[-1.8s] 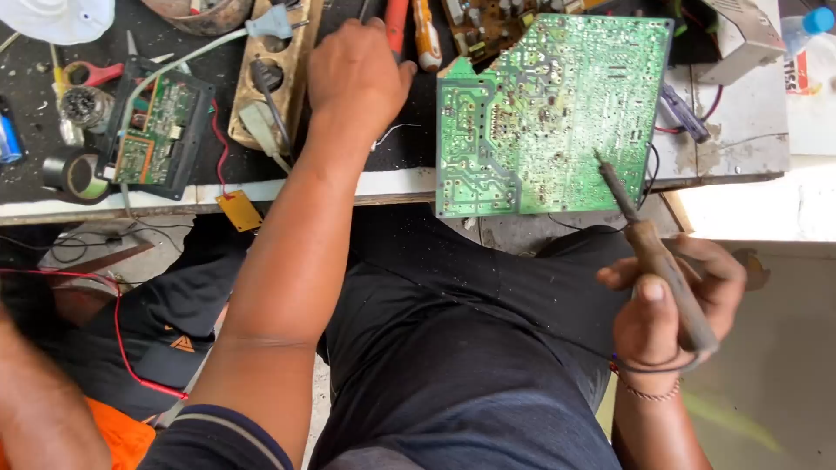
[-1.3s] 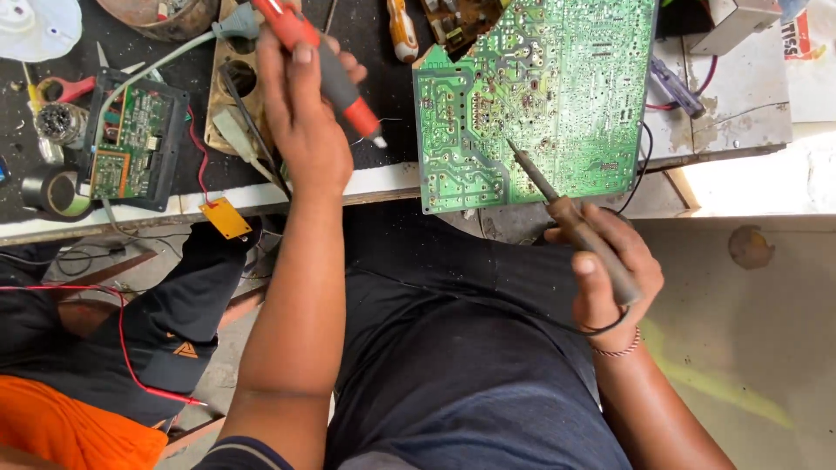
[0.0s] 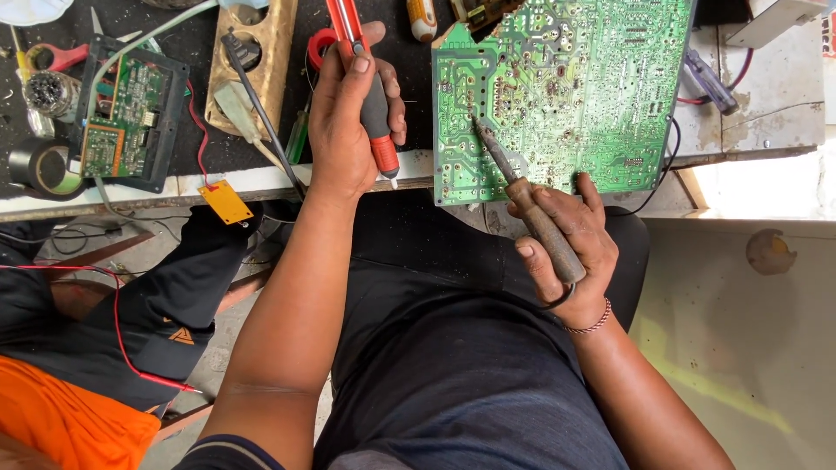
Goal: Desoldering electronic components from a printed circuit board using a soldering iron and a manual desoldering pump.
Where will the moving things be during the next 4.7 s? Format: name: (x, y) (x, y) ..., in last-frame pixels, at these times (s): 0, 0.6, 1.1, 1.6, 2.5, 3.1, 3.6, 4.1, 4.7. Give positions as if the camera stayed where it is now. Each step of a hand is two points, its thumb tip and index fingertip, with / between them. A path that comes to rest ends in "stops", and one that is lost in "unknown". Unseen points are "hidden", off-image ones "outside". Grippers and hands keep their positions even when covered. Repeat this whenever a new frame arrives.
red desoldering pump: (363, 78) (395, 81) stops
left hand: (362, 61)/(381, 31) (433, 92)/(420, 50) stops

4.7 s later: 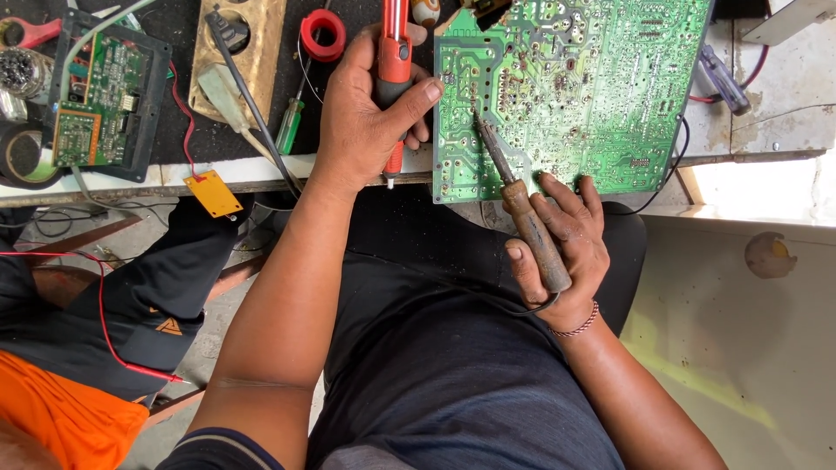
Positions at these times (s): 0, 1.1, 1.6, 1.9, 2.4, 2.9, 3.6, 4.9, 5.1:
red desoldering pump: (393, 68) (266, 55) (335, 22) (382, 50) (414, 71) (448, 96) (406, 85) (287, 96) (236, 69)
gray pump nozzle with white tip: (389, 180) hidden hidden hidden hidden hidden hidden (414, 147) (405, 144)
left hand: (435, 84)/(422, 36) outside/(292, 91) (356, 8)/outside (429, 50)/(418, 22) (473, 77)/(465, 49) (503, 101)/(493, 100) (459, 95)/(468, 82) (110, 123)/(339, 125) (11, 47)/(272, 107)
right hand: (513, 246)/(536, 205) (513, 243)/(534, 203) (514, 242)/(534, 202) (513, 243)/(535, 203) (513, 244)/(536, 204) (513, 244)/(534, 202) (511, 243)/(534, 200) (527, 239)/(547, 195) (528, 236)/(543, 196)

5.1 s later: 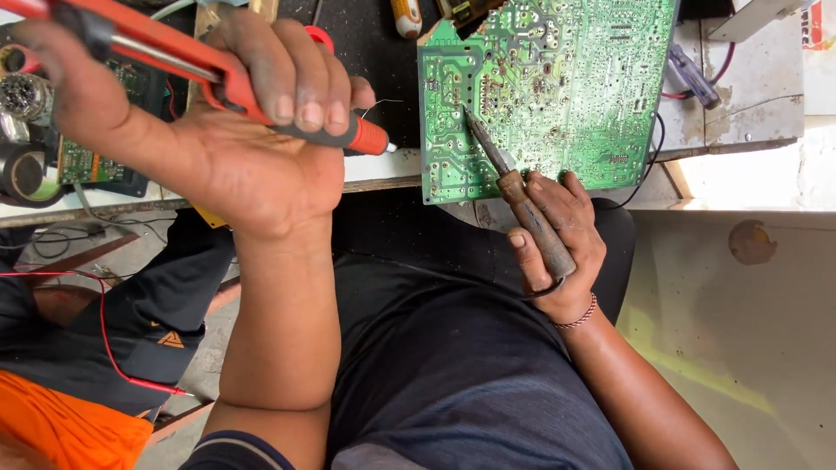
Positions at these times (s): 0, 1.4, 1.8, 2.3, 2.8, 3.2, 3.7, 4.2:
red desoldering pump: (238, 86) (380, 90) stops
gray pump nozzle with white tip: (391, 146) (389, 202) (397, 204) stops
left hand: (55, 75)/(270, 118) (420, 91)/(417, 67) stops

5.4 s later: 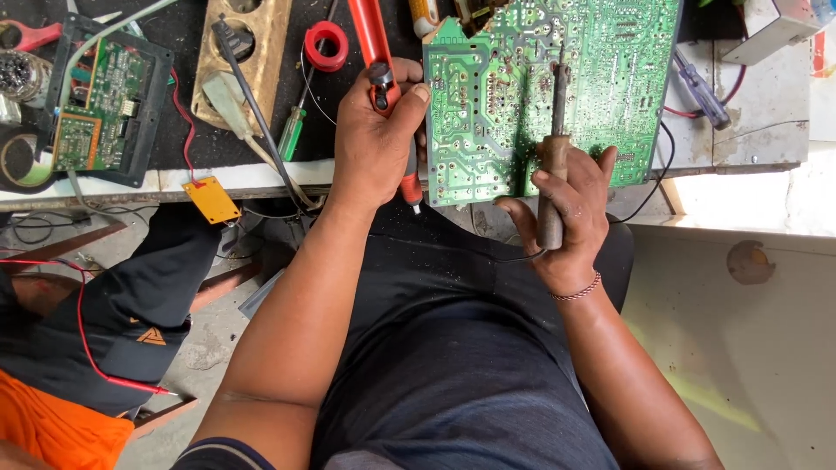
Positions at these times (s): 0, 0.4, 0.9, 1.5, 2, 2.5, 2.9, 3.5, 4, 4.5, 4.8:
wooden-handled soldering iron: (555, 157) (570, 184) (532, 191) (519, 194) stops
red desoldering pump: (384, 94) (385, 93) (384, 94) (385, 95) (385, 93) (384, 95) (384, 94) (371, 82) (340, 39) (392, 50) (418, 66)
left hand: (424, 91)/(423, 81) (423, 90)/(424, 79) (424, 91)/(424, 74) (424, 90)/(424, 75) (427, 91)/(424, 72) (424, 92)/(424, 74) (426, 91)/(423, 74) (406, 78)/(408, 60) (367, 28)/outside (434, 57)/(421, 26) (467, 74)/(447, 51)
right hand: (501, 203)/(535, 180) (549, 245)/(578, 197) (535, 235)/(548, 192) (520, 236)/(533, 199) stops

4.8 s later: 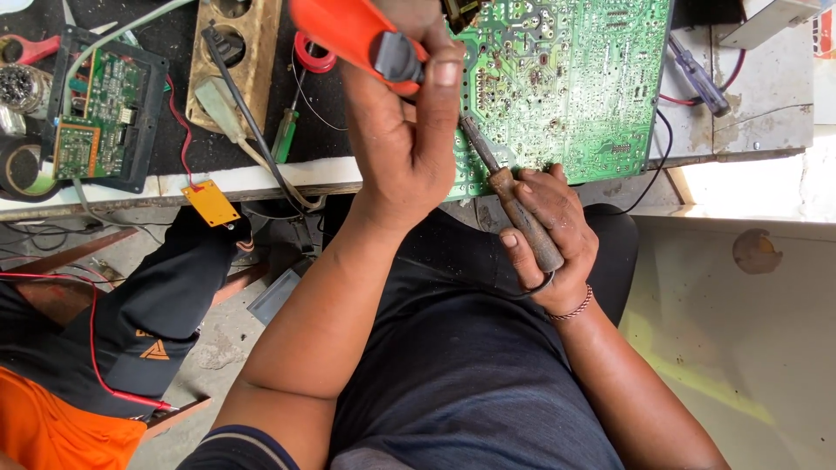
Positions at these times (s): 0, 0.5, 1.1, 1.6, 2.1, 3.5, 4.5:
wooden-handled soldering iron: (507, 189) (523, 187) (511, 184) (511, 182) (511, 181) (522, 183) (308, 82)
red desoldering pump: (396, 63) (274, 54) (323, 88) (325, 115) (304, 109) (349, 99) (260, 195)
gray pump nozzle with white tip: hidden hidden (397, 178) (385, 207) (396, 207) (376, 228) hidden
left hand: (445, 69)/(424, 46) (304, 40)/(285, 31) (319, 58)/(320, 36) (236, 34)/(337, 119) (278, 78)/(307, 91) (392, 91)/(384, 84) (310, 189)/(312, 157)
right hand: (509, 232)/(520, 192) (526, 232)/(535, 188) (515, 227)/(524, 187) (514, 226)/(526, 186) (514, 226)/(525, 184) (523, 231)/(536, 187) (400, 240)/(412, 175)

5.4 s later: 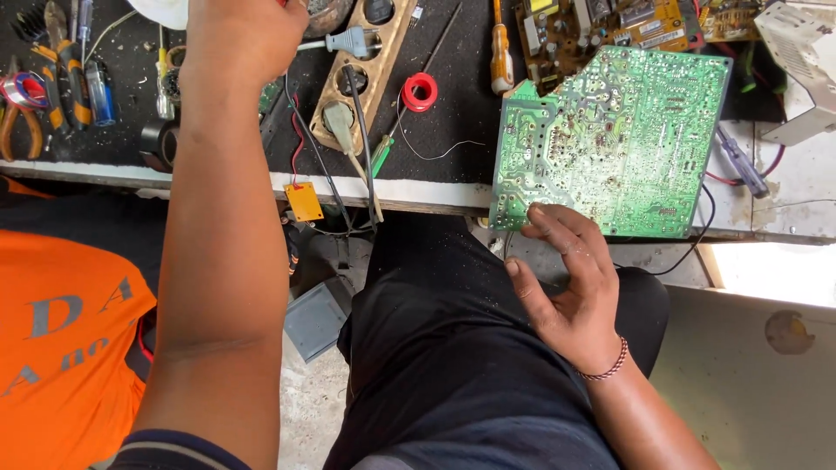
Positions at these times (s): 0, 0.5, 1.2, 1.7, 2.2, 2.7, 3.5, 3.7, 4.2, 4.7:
wooden-handled soldering iron: (336, 50) (289, 20) stops
red desoldering pump: hidden hidden (483, 146) (488, 166) (495, 158) (500, 156) (465, 139) (461, 139) (453, 135) (452, 137)
gray pump nozzle with white tip: hidden hidden (540, 250) (545, 261) (551, 266) (548, 264) (568, 257) (569, 256) (568, 254) (579, 279)
right hand: (513, 256)/(533, 209) (514, 257)/(535, 213) (526, 274)/(553, 248) (523, 269)/(554, 251) (527, 272)/(556, 260) (524, 271)/(553, 262) (564, 278)/(571, 245) (562, 276)/(569, 250) (562, 274)/(570, 249) (566, 298)/(588, 280)

